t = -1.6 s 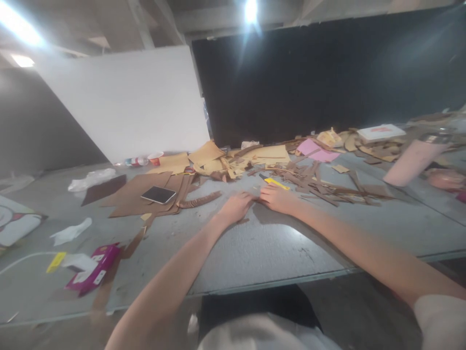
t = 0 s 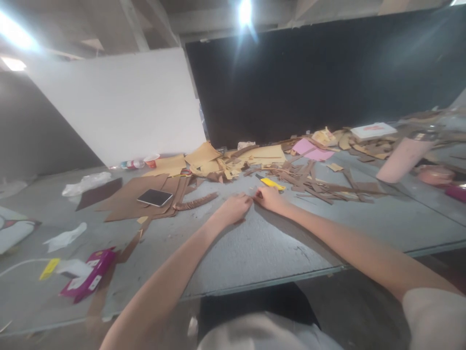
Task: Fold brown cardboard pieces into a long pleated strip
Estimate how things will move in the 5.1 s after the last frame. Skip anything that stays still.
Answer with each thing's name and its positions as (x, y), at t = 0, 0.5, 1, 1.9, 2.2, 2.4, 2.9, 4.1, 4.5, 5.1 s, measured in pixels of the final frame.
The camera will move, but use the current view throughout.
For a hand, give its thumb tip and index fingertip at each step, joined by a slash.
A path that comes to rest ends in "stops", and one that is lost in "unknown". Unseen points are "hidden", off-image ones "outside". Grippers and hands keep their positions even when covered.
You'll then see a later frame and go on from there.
left hand: (242, 218)/(251, 207) (243, 219)/(252, 208) (244, 220)/(254, 201) (242, 210)/(254, 205) (246, 215)/(255, 206) (246, 217)/(255, 206) (247, 216)/(256, 207) (242, 207)/(255, 203) stops
right hand: (253, 197)/(256, 198) (258, 203)/(262, 207) (260, 207)/(268, 214) (259, 192)/(261, 198) (258, 193)/(262, 200) (256, 198)/(263, 202) (258, 200)/(260, 202) (265, 202)/(264, 209) (259, 203)/(260, 206) (253, 200)/(256, 204)

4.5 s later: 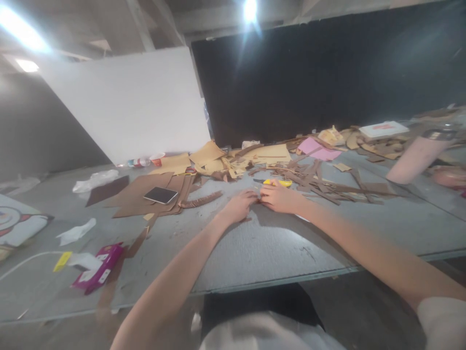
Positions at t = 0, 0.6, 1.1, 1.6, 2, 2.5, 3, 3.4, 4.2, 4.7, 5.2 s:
small folded brown cardboard piece: (259, 198) (257, 198) (256, 195) (256, 196) (255, 194) (255, 193) (255, 193) (250, 193) (250, 193) (253, 196) (255, 195)
left hand: (247, 204)/(259, 203) (246, 204)/(258, 200) (255, 197)/(255, 202) (255, 196)/(254, 202) (255, 194)/(253, 200) (252, 194)/(252, 200) (253, 194)/(252, 201) (250, 190)/(251, 195) (249, 190)/(248, 196) (254, 195)/(251, 200) (255, 194)/(255, 198)
right hand: (264, 202)/(265, 205) (258, 199)/(261, 203) (258, 194)/(259, 199) (255, 196)/(262, 207) (256, 194)/(265, 204) (260, 189)/(258, 195) (259, 192)/(256, 197) (257, 197)/(250, 197) (262, 197)/(255, 199) (254, 199)/(258, 204) (257, 195)/(261, 200)

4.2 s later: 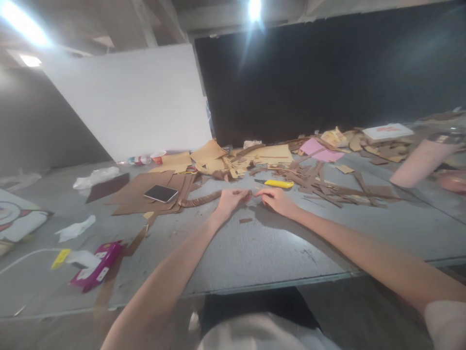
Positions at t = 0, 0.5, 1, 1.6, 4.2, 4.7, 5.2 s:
small folded brown cardboard piece: (251, 193) (254, 196) (256, 195) (256, 197) (251, 194) (252, 194) (236, 191)
left hand: (250, 190)/(249, 196) (255, 195)/(252, 200) (256, 195)/(256, 198) (256, 198)/(256, 203) (255, 195)/(251, 203) (253, 196)/(251, 204) (241, 186)/(242, 193)

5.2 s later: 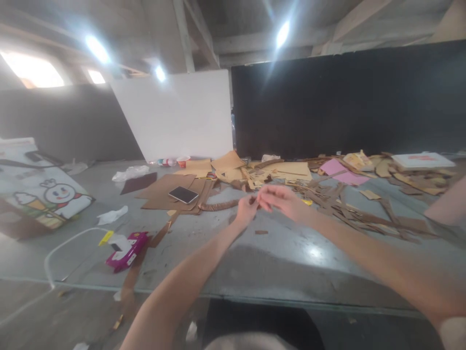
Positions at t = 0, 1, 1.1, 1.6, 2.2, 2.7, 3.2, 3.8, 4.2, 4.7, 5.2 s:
small folded brown cardboard piece: (254, 200) (262, 195) (262, 196) (262, 196) hidden hidden hidden hidden hidden hidden hidden
long pleated brown cardboard strip: (221, 205) (221, 205) (218, 206) (235, 205) (241, 204) stops
left hand: (260, 196)/(259, 203) (248, 200)/(245, 187) (239, 202)/(236, 196) (253, 202)/(250, 196) (257, 202)/(255, 194) (257, 203)/(256, 196) (258, 203)/(260, 197) (258, 203)/(259, 198) (258, 203)/(258, 195) stops
right hand: (267, 199)/(265, 206) (263, 195)/(266, 202) (262, 196)/(265, 203) (263, 195)/(264, 201) (263, 194)/(263, 200) (261, 196)/(260, 199) (261, 195)/(261, 200) (261, 195)/(261, 198) (261, 198)/(260, 200) (261, 197)/(259, 196) (260, 199)/(257, 202)

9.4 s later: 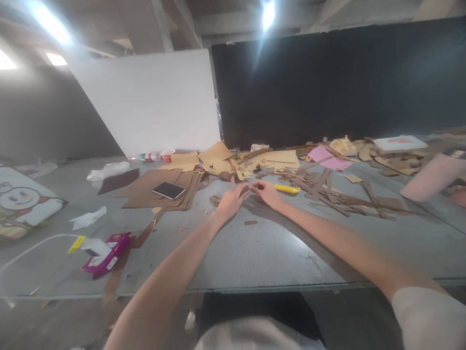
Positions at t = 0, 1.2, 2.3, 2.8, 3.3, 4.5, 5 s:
long pleated brown cardboard strip: (230, 198) (230, 199) (207, 193) stops
short brown cardboard strip: (227, 176) (227, 176) (227, 176) (227, 176) (249, 187) (251, 185) (247, 189)
left hand: (247, 193)/(249, 186) (246, 193)/(250, 187) (235, 185)/(230, 182) (231, 187)/(233, 180) (247, 201)/(256, 194) (234, 191)/(240, 183) (244, 186)/(244, 189)

